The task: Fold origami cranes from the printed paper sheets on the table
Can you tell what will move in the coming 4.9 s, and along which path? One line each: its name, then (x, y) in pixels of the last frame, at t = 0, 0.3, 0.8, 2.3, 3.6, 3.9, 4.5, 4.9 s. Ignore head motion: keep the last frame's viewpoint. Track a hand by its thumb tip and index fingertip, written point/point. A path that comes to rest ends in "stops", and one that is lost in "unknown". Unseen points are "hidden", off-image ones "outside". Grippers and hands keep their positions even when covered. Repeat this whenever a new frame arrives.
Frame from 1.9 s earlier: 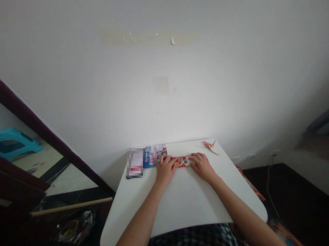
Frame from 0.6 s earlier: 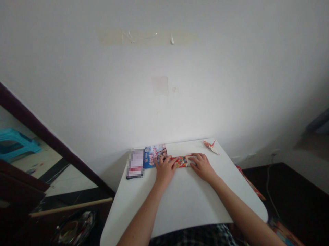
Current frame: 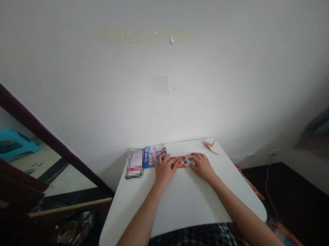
left hand: (176, 164)/(176, 159) (178, 164)/(176, 160) (179, 165)/(176, 159) (181, 166)/(176, 159) (183, 166)/(176, 159) (182, 166)/(176, 160) (174, 166)/(175, 159) (173, 166)/(174, 159)

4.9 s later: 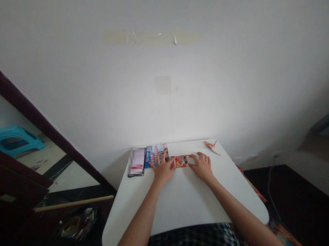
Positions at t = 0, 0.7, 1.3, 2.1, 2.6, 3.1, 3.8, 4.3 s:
left hand: (175, 166)/(175, 158) (172, 167)/(172, 164) (178, 167)/(176, 161) (183, 171)/(186, 163) (183, 169)/(182, 160) stops
right hand: (190, 164)/(190, 156) (190, 164)/(191, 156) (192, 161)/(191, 154) (191, 164)/(187, 158) (191, 164)/(188, 164) (190, 164)/(188, 164) (188, 159)/(186, 159) (184, 152)/(183, 152)

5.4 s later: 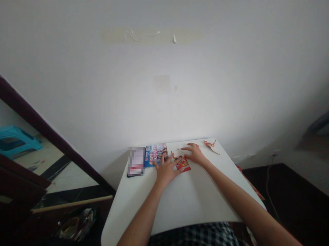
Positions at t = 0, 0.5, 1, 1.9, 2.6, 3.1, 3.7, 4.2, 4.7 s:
right hand: (185, 155)/(182, 149) (188, 164)/(184, 153) (191, 169)/(186, 158) (191, 165)/(188, 165) (183, 151)/(183, 151) (183, 150)/(181, 148) (185, 158)/(183, 153) (190, 166)/(186, 159) (191, 168)/(187, 161)

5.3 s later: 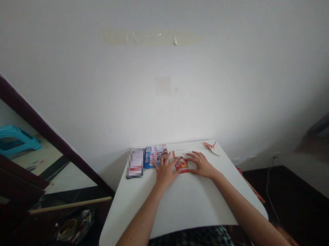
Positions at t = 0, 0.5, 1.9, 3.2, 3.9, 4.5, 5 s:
left hand: (180, 170)/(179, 158) (179, 168)/(177, 159) (180, 167)/(181, 164) (181, 173)/(182, 168) stops
right hand: (190, 172)/(185, 160) (191, 170)/(187, 163) (191, 166)/(187, 164) (191, 162)/(190, 163) stops

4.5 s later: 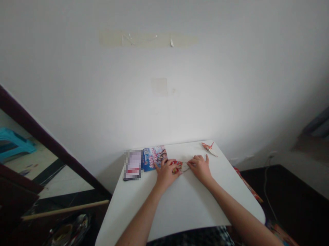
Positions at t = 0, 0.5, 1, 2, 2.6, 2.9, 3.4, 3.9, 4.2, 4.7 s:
right hand: (189, 163)/(188, 165) (189, 163)/(189, 165) (189, 163)/(189, 165) (188, 161)/(189, 162) (194, 160)/(194, 161) (194, 162)/(193, 162) (195, 161)/(194, 160) (197, 158)/(195, 157) (191, 160)/(190, 160) (191, 161)/(191, 160)

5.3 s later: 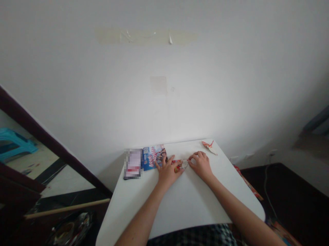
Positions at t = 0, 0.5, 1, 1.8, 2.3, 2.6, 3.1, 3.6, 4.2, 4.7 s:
right hand: (190, 161)/(190, 160) (190, 161)/(188, 159) (187, 166)/(187, 161) (188, 166)/(187, 160) (187, 169)/(187, 160) (188, 166)/(187, 160) (189, 163)/(188, 159) (187, 169)/(187, 158) (188, 168)/(187, 168) (188, 161)/(187, 161)

